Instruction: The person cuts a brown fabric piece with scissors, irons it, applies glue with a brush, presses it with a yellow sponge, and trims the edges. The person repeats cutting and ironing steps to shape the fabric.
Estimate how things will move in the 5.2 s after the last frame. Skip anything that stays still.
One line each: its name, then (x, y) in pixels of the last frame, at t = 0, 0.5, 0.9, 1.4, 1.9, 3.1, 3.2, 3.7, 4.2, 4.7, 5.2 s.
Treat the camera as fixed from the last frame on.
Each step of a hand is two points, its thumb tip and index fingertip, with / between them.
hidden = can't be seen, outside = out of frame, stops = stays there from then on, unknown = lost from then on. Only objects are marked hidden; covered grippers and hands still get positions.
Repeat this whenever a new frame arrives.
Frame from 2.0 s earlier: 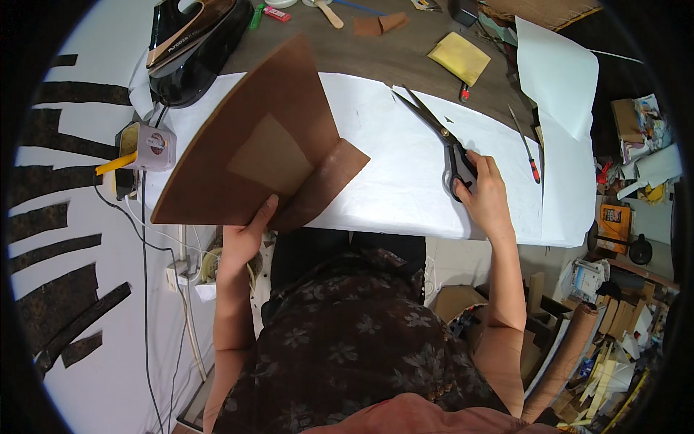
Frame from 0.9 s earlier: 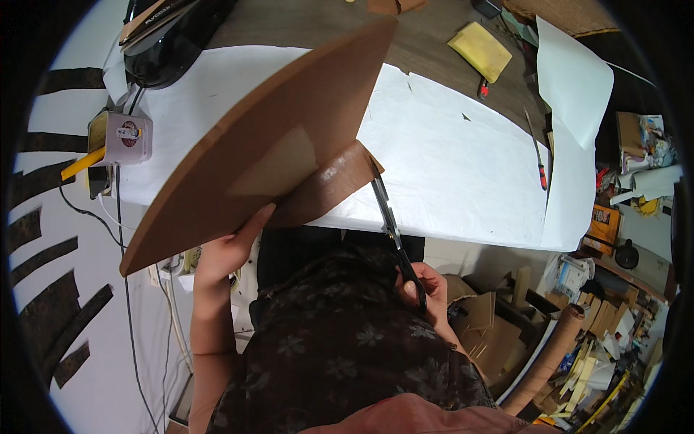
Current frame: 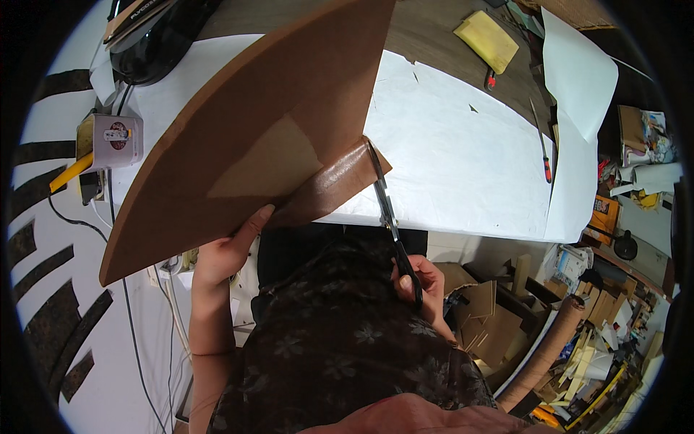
brown fabric-covered board: (260, 146) (262, 146) (257, 143) (245, 141) (237, 140) stops

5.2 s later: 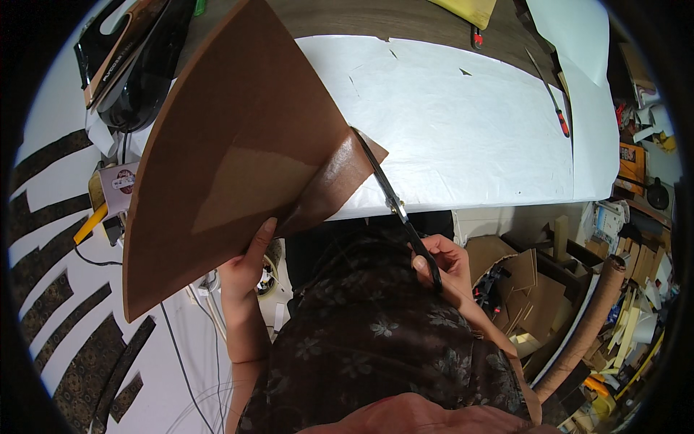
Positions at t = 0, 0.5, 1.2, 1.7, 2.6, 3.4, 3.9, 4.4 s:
brown fabric-covered board: (230, 161) (230, 160) (231, 163) (230, 164) (216, 279) (218, 293) (223, 295) (220, 302)
black tailor's scissors: (398, 205) (397, 206) (397, 205) (397, 205) (412, 218) stops
left hand: (270, 227)/(258, 210) (268, 227)/(256, 209) (269, 225)/(258, 210) (268, 227)/(255, 208) (242, 273)/(222, 253) (239, 284)/(228, 239) (239, 280)/(233, 251) (235, 288)/(229, 259)
right hand: (415, 262)/(414, 250) (413, 262)/(414, 250) (414, 260)/(413, 248) (413, 261)/(414, 249) (425, 280)/(436, 249) stops

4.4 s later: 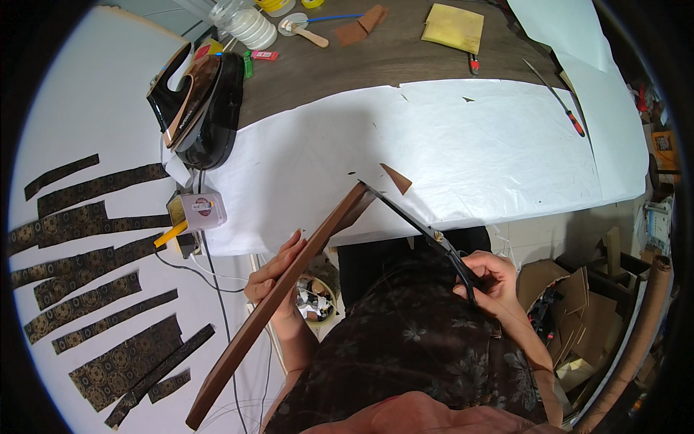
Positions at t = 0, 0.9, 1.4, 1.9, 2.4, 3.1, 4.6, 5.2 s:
brown fabric-covered board: (273, 295) (275, 295) (257, 280) (272, 177) (287, 149) (284, 143) (289, 197) (314, 177)
black tailor's scissors: (437, 237) (440, 233) (451, 221) (438, 241) (405, 246) (407, 252) (426, 174) (380, 120)
left hand: (286, 285)/(284, 263) (280, 284)/(286, 257) (288, 275)/(258, 257) (302, 213)/(287, 203) (290, 195)/(294, 183) (287, 183)/(298, 178) (341, 210)/(334, 196) (294, 191)/(281, 176)
right hand: (455, 289)/(459, 265) (458, 286)/(464, 260) (463, 277)/(470, 253) (468, 282)/(468, 265) (440, 272)/(443, 262) (435, 277)/(440, 267) (413, 268)/(433, 214) (396, 208)/(409, 161)

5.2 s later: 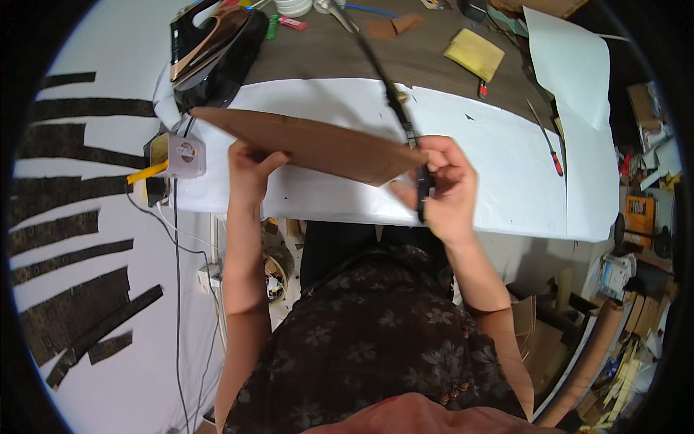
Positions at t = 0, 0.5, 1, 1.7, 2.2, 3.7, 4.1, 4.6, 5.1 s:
brown fabric-covered board: (317, 145) (266, 209) (281, 206) (287, 210) (277, 216) (314, 275) stops
black tailor's scissors: (399, 109) (424, 239) (417, 246) (416, 239) (422, 240) (420, 252) (421, 251) (420, 250) (419, 244)
left hand: (287, 157)/(277, 139) (248, 225)/(239, 219) (270, 231)/(257, 211) (273, 236)/(264, 215) (261, 242)/(255, 218) (270, 258)/(278, 241) (268, 258)/(280, 241) stops
right hand: (392, 191)/(415, 152) (438, 285)/(438, 270) (430, 292)/(430, 274) (428, 290)/(431, 271) (435, 288)/(436, 272) (437, 294)/(437, 276) (437, 294)/(437, 275) (437, 293)/(436, 276) (436, 286)/(437, 270)

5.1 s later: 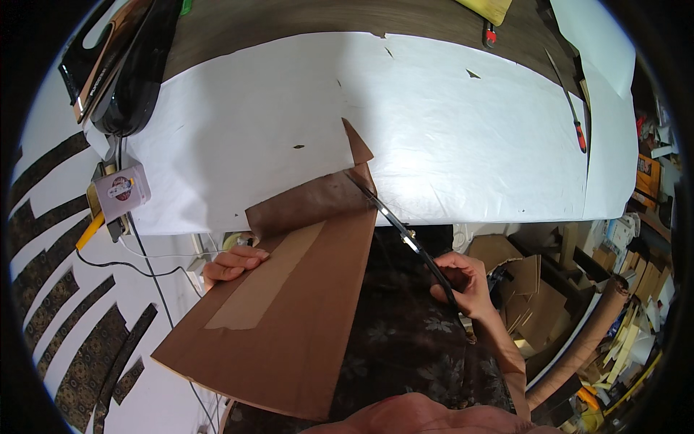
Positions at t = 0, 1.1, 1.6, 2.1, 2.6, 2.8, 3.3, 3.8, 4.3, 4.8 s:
brown fabric-covered board: (287, 306) (275, 303) (246, 270) (262, 277) (247, 284) (250, 295) (248, 307) (248, 303) (250, 298) (243, 300)
black tailor's scissors: (410, 238) (425, 239) (435, 205) (438, 131) (488, 211) (482, 221) (461, 219) (466, 216) (447, 225) (438, 229)
left hand: (225, 298)/(239, 277) (226, 294)/(232, 273) (227, 279)/(215, 268) (273, 281)/(260, 255) (260, 281)/(235, 266) (247, 296)/(233, 271) (244, 291)/(242, 280) (254, 292)/(235, 274) (256, 296)/(237, 271) (241, 306)/(237, 285)
right hand: (431, 289)/(432, 270) (441, 297)/(443, 274) (419, 276)/(433, 246) (364, 235)/(415, 203) (478, 269)/(497, 236) (475, 278)/(493, 246) (459, 278)/(475, 245) (460, 277)/(476, 246) (446, 282)/(462, 251) (436, 283)/(449, 255)

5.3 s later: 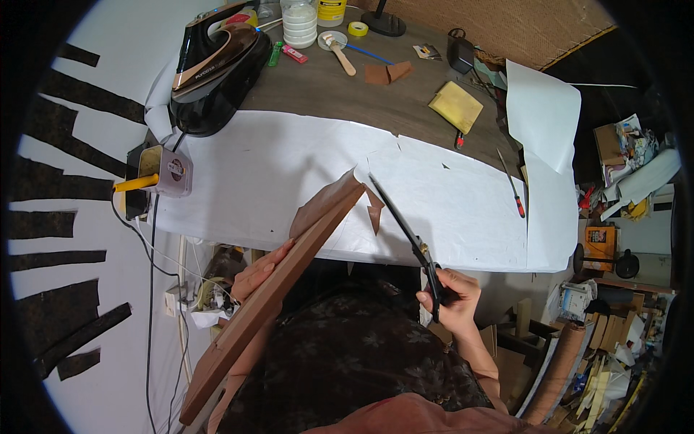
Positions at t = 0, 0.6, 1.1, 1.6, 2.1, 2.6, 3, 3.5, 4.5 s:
brown fabric-covered board: (273, 289) (258, 170) (266, 177) (264, 177) (268, 176) (268, 176) (267, 176) (300, 166) (307, 168)
black tailor's scissors: (422, 252) (448, 234) (436, 246) (435, 244) (437, 245) (438, 246) (436, 244) (441, 235) (440, 234)
left hand: (272, 291)/(268, 273) (261, 206)/(272, 174) (285, 179)/(284, 149) (285, 181)/(284, 152) (288, 180)/(287, 151) (288, 178)/(287, 150) (286, 180)/(286, 150) (293, 167)/(322, 142) (301, 167)/(323, 144)
right hand: (418, 293)/(428, 269) (426, 272)/(447, 249) (422, 270)/(443, 262) (424, 271)/(442, 259) (425, 270)/(446, 258) (427, 269)/(447, 260) (430, 272)/(446, 259) (426, 257)/(448, 251) (429, 258)/(449, 249)

